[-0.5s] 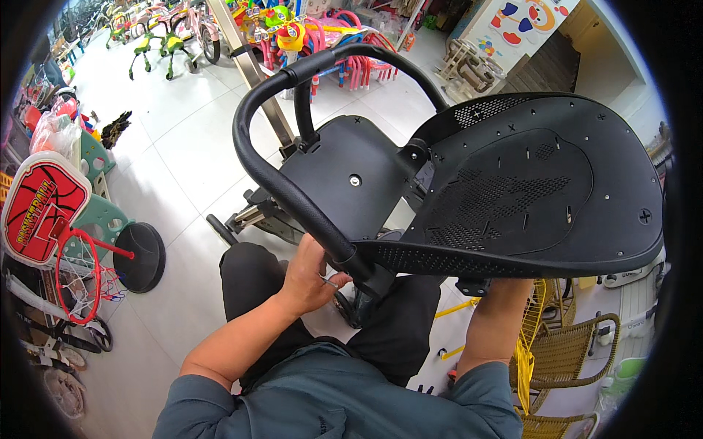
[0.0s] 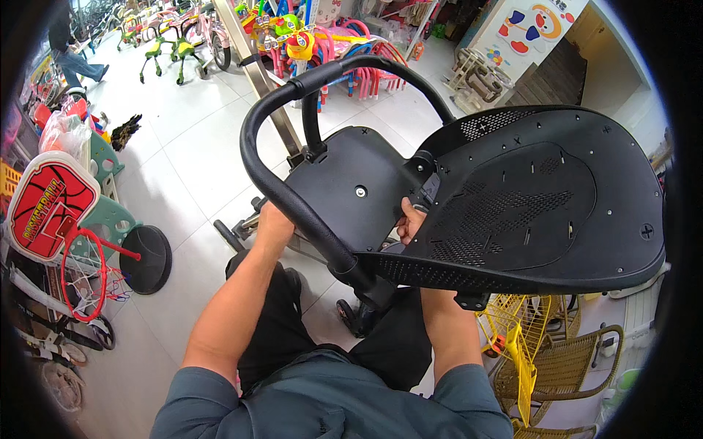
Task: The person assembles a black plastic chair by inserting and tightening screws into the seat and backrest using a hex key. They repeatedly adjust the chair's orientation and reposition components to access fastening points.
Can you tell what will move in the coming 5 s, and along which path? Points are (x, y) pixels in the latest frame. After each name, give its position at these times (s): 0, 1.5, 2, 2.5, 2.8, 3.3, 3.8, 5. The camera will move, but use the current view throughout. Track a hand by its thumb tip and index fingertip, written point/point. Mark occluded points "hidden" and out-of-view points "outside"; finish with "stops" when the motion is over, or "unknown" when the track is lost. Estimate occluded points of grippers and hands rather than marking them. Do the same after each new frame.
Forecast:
black plastic chair with backrest and armrest bar: (450, 209) (443, 218) (441, 216) (440, 214) (440, 212) (440, 216) (426, 194) (280, 143)
small metal hex key: hidden hidden (307, 256) hidden hidden hidden hidden (346, 295)
left hand: (301, 202)/(298, 197) (334, 245)/(342, 246) (309, 232)/(319, 232) (332, 236)/(330, 235) (330, 230)/(332, 231) (330, 234)/(335, 231) (327, 233)/(332, 223) (302, 231)/(308, 220)
right hand: (402, 199)/(402, 220) (418, 174)/(413, 186) (414, 178)/(402, 186) (413, 182)/(403, 186) (412, 183)/(403, 187) (413, 184)/(405, 187) (412, 230)/(407, 225) (344, 306)/(341, 280)

